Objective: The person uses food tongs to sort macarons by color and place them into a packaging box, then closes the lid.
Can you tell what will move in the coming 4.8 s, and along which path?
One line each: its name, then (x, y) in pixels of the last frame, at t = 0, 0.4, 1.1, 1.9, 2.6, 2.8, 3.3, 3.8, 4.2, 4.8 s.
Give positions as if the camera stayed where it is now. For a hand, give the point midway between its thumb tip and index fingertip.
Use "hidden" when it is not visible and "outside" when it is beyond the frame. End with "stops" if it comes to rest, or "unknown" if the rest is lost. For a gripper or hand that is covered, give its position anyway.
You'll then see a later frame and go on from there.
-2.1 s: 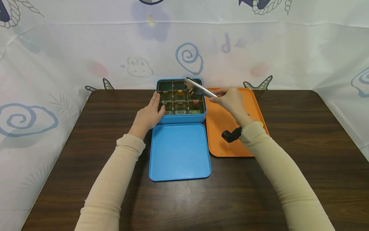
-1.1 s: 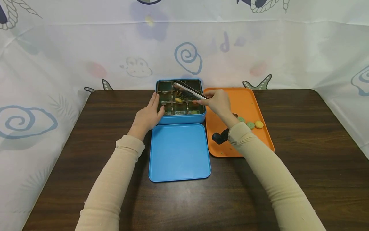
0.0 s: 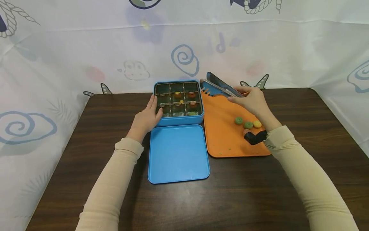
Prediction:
metal food tongs: (225, 89) (248, 98) (257, 117) (256, 118) (254, 108) (252, 103) (231, 96) (208, 100) (195, 105) (192, 105)
right hand: (225, 93) (246, 101) (256, 119) (254, 121) (253, 111) (249, 106) (231, 100) (210, 104) (197, 109) (194, 108)

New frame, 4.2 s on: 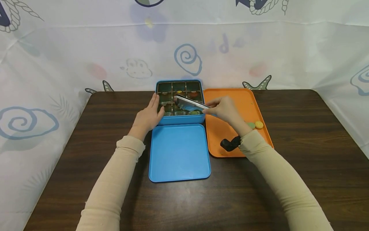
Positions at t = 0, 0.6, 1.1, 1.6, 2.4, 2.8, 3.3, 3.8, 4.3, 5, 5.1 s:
metal food tongs: (197, 105) (194, 104) (213, 103) (249, 106) (267, 121) (267, 121) (266, 123) (265, 122) (265, 119) (253, 101) (251, 98)
green macaron: (251, 126) (251, 126) (251, 126) (251, 126) (251, 126) (251, 126) (251, 126) (249, 124) (247, 121) (234, 101) (231, 99)
right hand: (199, 109) (196, 108) (213, 106) (248, 109) (268, 123) (268, 125) (266, 126) (266, 125) (265, 123) (253, 104) (249, 102)

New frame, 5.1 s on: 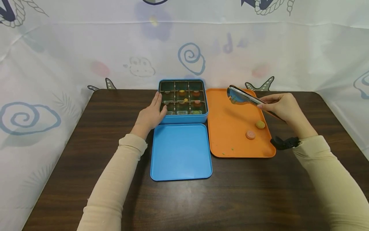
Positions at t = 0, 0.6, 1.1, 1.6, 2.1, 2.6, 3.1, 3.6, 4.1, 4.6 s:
metal food tongs: (254, 99) (232, 83) (212, 78) (198, 80) (189, 82) (182, 82) (188, 80) (208, 84) (235, 97) (262, 110)
green macaron: (234, 99) hidden hidden hidden hidden (167, 91) stops
right hand: (252, 103) (231, 87) (213, 83) (198, 84) (188, 87) (181, 88) (187, 85) (208, 87) (234, 101) (262, 113)

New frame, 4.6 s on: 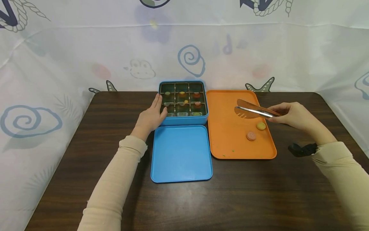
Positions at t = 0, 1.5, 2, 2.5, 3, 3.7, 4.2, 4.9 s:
metal food tongs: (262, 112) (276, 125) (275, 116) (264, 100) (237, 90) (198, 88) (185, 93) (185, 94)
yellow macaron: (261, 126) (259, 124) (256, 115) (244, 97) (219, 87) (183, 89) (169, 95) (169, 103)
right hand: (261, 115) (276, 128) (274, 120) (262, 104) (236, 94) (201, 91) (186, 97) (186, 98)

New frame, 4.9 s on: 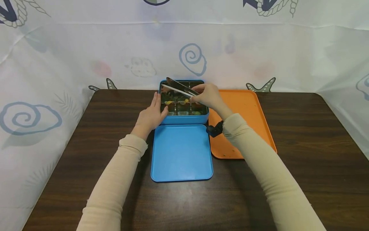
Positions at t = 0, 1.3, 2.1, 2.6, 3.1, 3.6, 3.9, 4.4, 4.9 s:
metal food tongs: (185, 90) (250, 111) (269, 130) (269, 131) (269, 132) (270, 131) (270, 131) (270, 128) (269, 125)
right hand: (186, 95) (250, 114) (269, 132) (270, 134) (269, 134) (271, 135) (270, 135) (270, 131) (269, 129)

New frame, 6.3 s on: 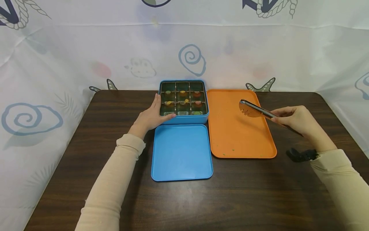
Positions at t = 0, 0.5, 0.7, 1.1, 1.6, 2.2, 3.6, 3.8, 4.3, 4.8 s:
metal food tongs: (265, 112) (248, 97) (238, 94) (215, 94) (197, 97) (186, 103) (213, 92) (230, 92) (269, 100) (291, 111)
pink macaron: (246, 112) (228, 96) (219, 94) (195, 94) (177, 96) (167, 101) hidden hidden hidden hidden
right hand: (265, 116) (248, 101) (238, 98) (215, 96) (198, 101) (187, 106) (215, 95) (230, 95) (267, 101) (288, 112)

